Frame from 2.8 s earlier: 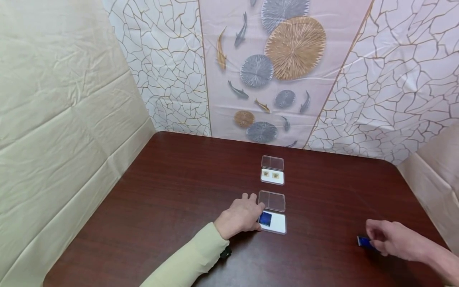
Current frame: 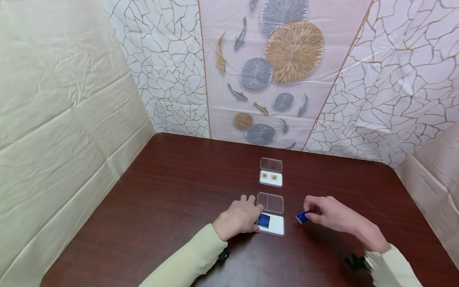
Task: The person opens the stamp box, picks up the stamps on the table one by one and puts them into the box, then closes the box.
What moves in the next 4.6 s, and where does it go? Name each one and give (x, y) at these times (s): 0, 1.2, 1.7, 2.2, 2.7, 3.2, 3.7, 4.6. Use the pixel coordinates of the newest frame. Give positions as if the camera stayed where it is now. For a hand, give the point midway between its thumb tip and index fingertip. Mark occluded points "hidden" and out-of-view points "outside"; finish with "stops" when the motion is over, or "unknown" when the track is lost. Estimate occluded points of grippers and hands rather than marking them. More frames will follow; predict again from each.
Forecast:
blue square stamp: (303, 217) (282, 222) (280, 223) stops
left hand: (264, 220) (263, 220) (263, 220) (263, 220) (263, 220) (263, 220) (263, 220) (266, 201)
right hand: (309, 213) (286, 219) (282, 217) (279, 218) (277, 218) (277, 218) (279, 217) (286, 208)

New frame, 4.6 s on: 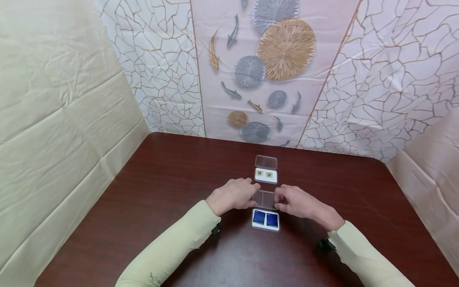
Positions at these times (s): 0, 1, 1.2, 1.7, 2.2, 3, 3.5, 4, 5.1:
clear plastic box lid: (265, 199) (265, 199) (266, 199) (266, 199) (266, 199) (266, 197) (267, 196) (267, 198) (267, 210)
left hand: (260, 198) (262, 195) (263, 195) (263, 198) (262, 198) (263, 196) (265, 195) (266, 197) (264, 208)
right hand: (280, 204) (279, 199) (278, 200) (276, 199) (274, 199) (274, 198) (274, 199) (275, 200) (274, 212)

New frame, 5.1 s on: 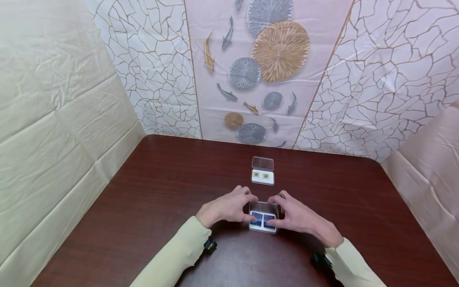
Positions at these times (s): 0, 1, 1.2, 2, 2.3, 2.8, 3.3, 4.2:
clear plastic box lid: (263, 211) (263, 219) stops
left hand: (261, 210) (260, 218) (260, 218) (260, 220) (260, 220) (260, 220) (260, 217) (260, 173)
right hand: (271, 213) (270, 219) (270, 220) (271, 222) (270, 222) (270, 222) (272, 221) (280, 202)

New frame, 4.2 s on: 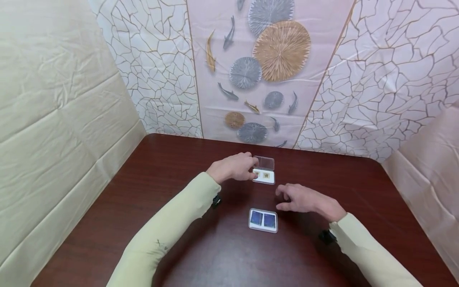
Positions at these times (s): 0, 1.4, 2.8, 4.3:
left hand: (261, 172) (258, 157) (262, 162) (265, 162)
right hand: (280, 202) (278, 162) (271, 164) (274, 163)

